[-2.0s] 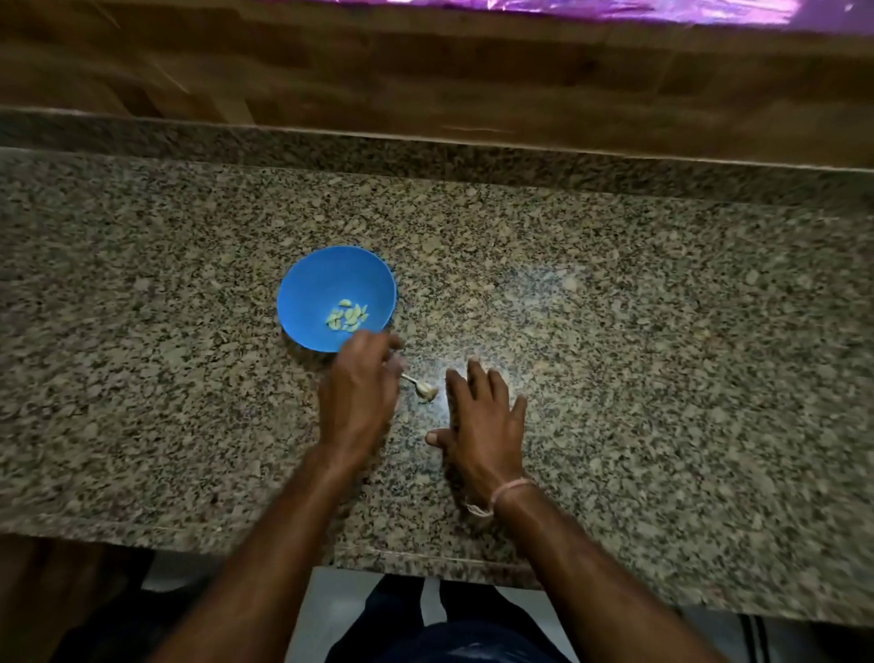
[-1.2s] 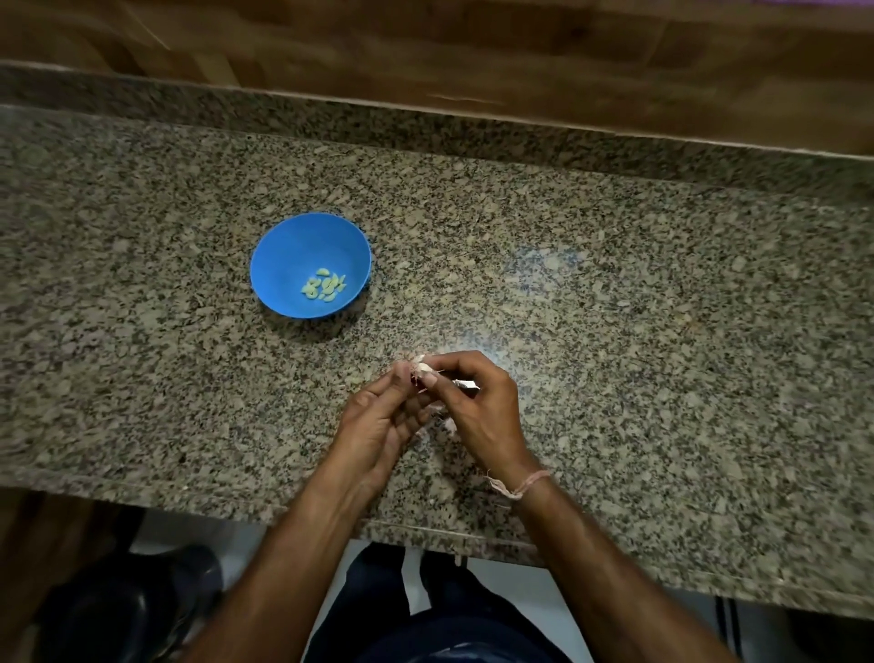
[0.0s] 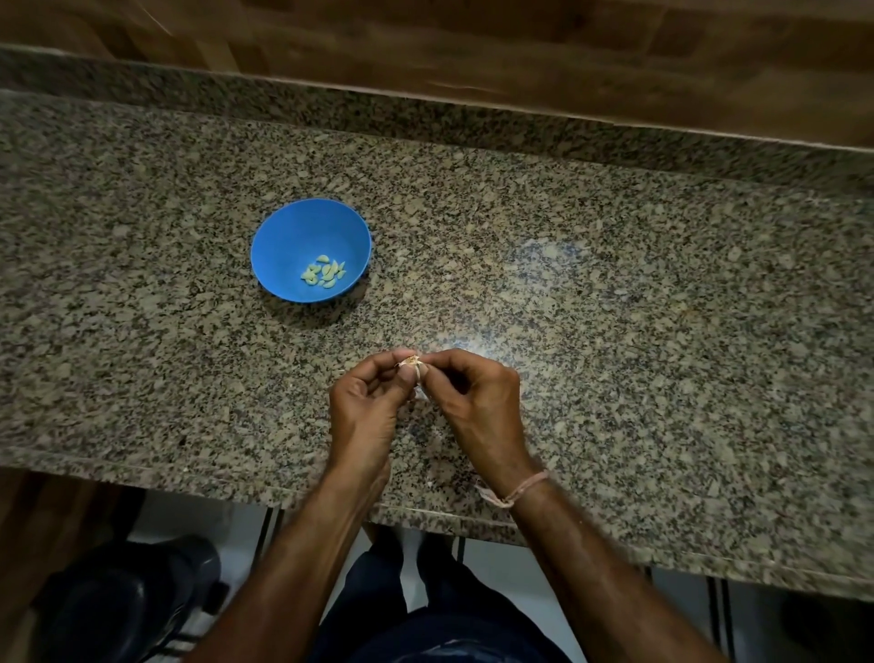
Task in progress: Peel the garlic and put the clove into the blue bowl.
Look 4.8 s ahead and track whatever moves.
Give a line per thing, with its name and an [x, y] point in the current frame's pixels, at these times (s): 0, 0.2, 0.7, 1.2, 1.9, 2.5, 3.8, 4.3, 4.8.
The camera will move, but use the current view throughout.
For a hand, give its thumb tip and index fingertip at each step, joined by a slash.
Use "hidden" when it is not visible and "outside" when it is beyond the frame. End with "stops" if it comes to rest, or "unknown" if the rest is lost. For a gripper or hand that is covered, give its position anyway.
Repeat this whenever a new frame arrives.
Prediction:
garlic bulb with stem: [414, 365] [418, 367] [399, 348] stops
left hand: [414, 372]/[411, 355] [417, 374]/[415, 358] [400, 370]/[378, 340] [417, 400]/[416, 397] [410, 399]/[410, 403] [410, 398]/[413, 404] [408, 397]/[420, 403] [406, 385]/[414, 395] [405, 391]/[411, 381]
right hand: [425, 367]/[425, 359] [423, 368]/[426, 371] [449, 401]/[444, 412] [428, 405]/[425, 399] [427, 406]/[428, 413] [428, 411]/[422, 420] [427, 398]/[423, 398] [423, 393]/[422, 392] [432, 386]/[428, 405]

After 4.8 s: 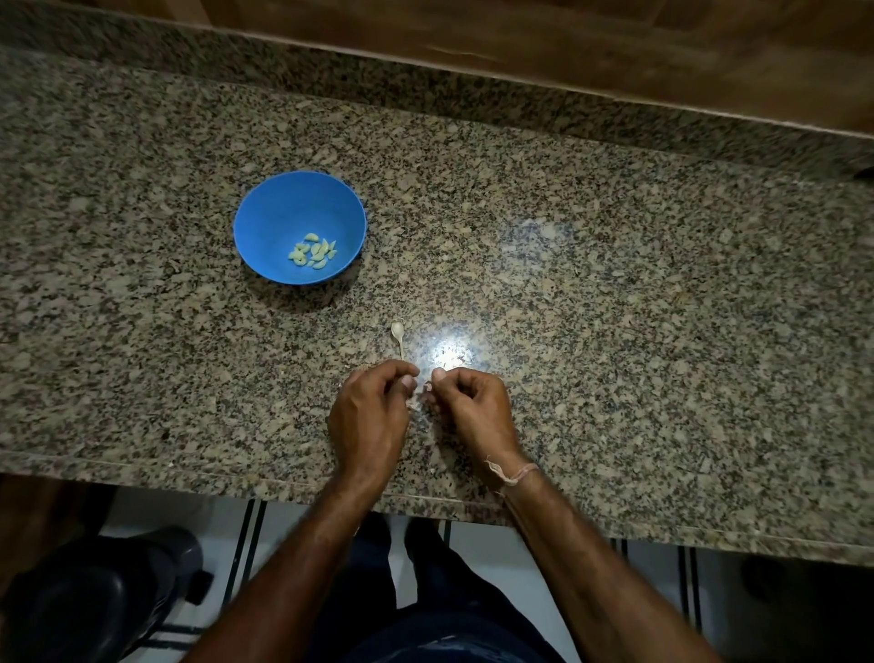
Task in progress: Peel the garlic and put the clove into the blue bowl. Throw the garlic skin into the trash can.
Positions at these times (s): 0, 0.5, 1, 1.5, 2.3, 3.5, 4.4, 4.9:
garlic clove: [411, 383] [385, 374] [360, 366] [360, 366] [360, 366] hidden hidden hidden
garlic skin pieces: hidden [384, 374] [424, 408] [385, 409] [386, 431] outside [72, 648] hidden
left hand: [406, 377]/[412, 366] [378, 371]/[384, 365] [424, 409]/[419, 403] [381, 409]/[382, 412] [385, 433]/[381, 439] outside [64, 649]/[71, 650] outside/[14, 647]
right hand: [435, 372]/[430, 391] [437, 392]/[423, 380] [459, 412]/[462, 384] [440, 403]/[439, 375] [442, 454]/[431, 428] outside [75, 624]/[71, 630] unknown

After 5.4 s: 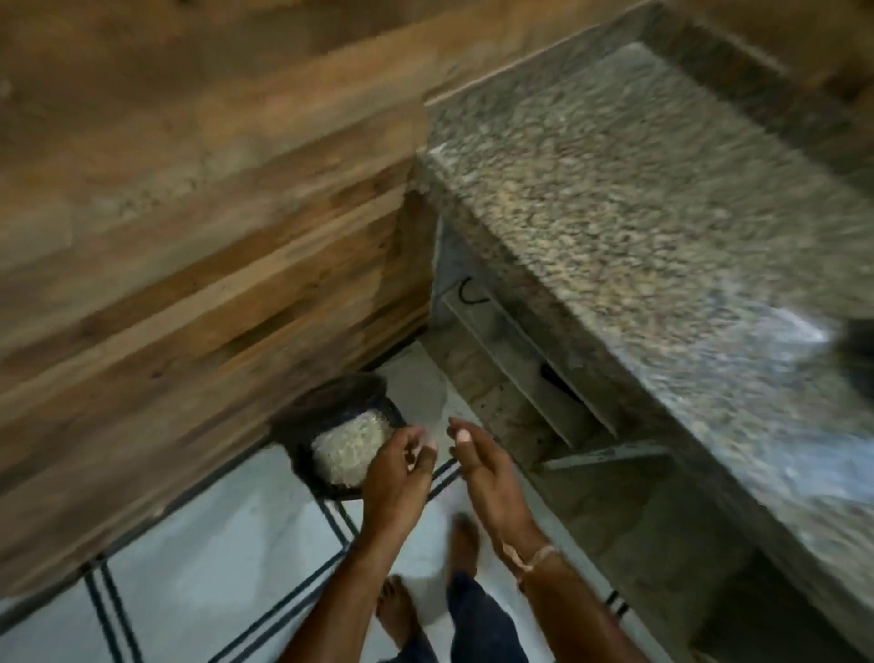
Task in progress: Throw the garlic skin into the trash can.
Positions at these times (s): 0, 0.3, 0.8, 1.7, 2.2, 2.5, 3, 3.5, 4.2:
left hand: [431, 440]/[428, 430] [678, 463]/[664, 432] outside outside outside outside outside outside outside
right hand: [456, 425]/[447, 416] [708, 482]/[693, 454] outside outside outside outside outside outside outside

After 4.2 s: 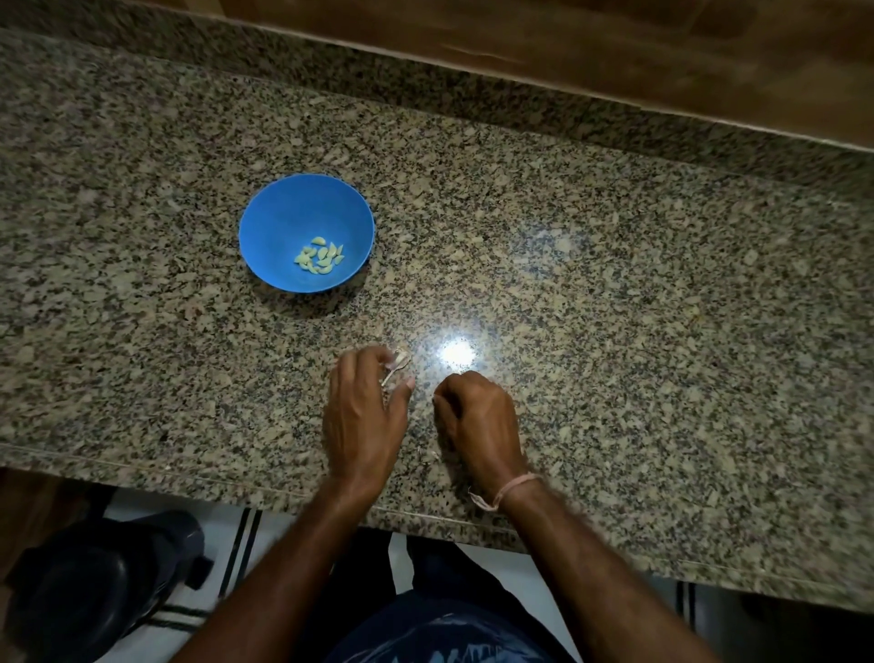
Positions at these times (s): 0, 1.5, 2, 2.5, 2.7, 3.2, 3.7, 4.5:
left hand: [410, 377]/[391, 358] [410, 407]/[411, 412] [400, 407]/[399, 405] [409, 400]/[409, 402] [408, 402]/[409, 409] [403, 395]/[403, 402] [403, 401]/[405, 412] [395, 391]/[400, 396]
right hand: [447, 395]/[443, 409] [428, 415]/[430, 422] [429, 400]/[433, 414] [422, 405]/[420, 410] [420, 403]/[422, 418] [422, 403]/[421, 415] [425, 405]/[425, 421] [416, 400]/[416, 405]

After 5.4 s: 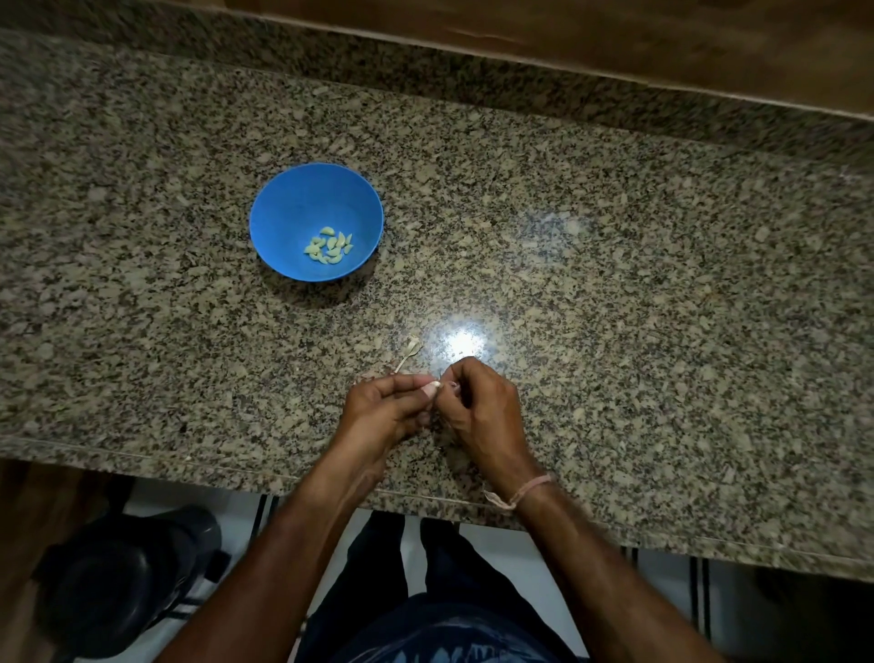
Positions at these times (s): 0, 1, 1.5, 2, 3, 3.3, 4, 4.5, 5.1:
left hand: [433, 394]/[432, 384] [429, 390]/[422, 376] [424, 387]/[426, 378] [430, 386]/[432, 389] [429, 385]/[437, 402] [434, 385]/[435, 389] [428, 390]/[428, 388] [432, 396]/[433, 399] [433, 390]/[434, 389]
right hand: [439, 385]/[444, 392] [438, 388]/[434, 378] [441, 391]/[439, 379] [445, 390]/[445, 402] [442, 386]/[443, 404] [448, 386]/[447, 399] [445, 392]/[443, 393] [446, 397]/[439, 408] [442, 396]/[443, 410]

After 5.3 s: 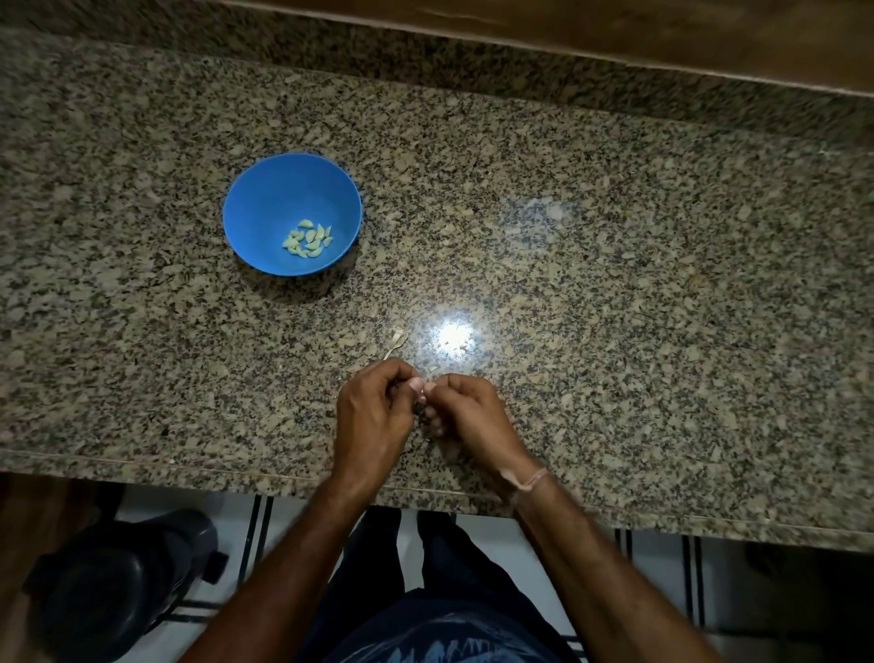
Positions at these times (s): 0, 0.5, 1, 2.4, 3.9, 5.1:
garlic clove: [422, 387] [420, 388] [435, 377] [339, 370] stops
garlic skin pieces: hidden hidden [413, 394] hidden [456, 378] [378, 407]
left hand: [412, 378]/[417, 382] [414, 387]/[423, 384] [404, 380]/[412, 369] [335, 375]/[334, 360] [450, 379]/[453, 376] [376, 405]/[375, 403]
right hand: [427, 385]/[427, 405] [442, 391]/[428, 372] [445, 381]/[438, 376] [473, 414]/[477, 372] [511, 436]/[517, 392] [424, 396]/[425, 394]

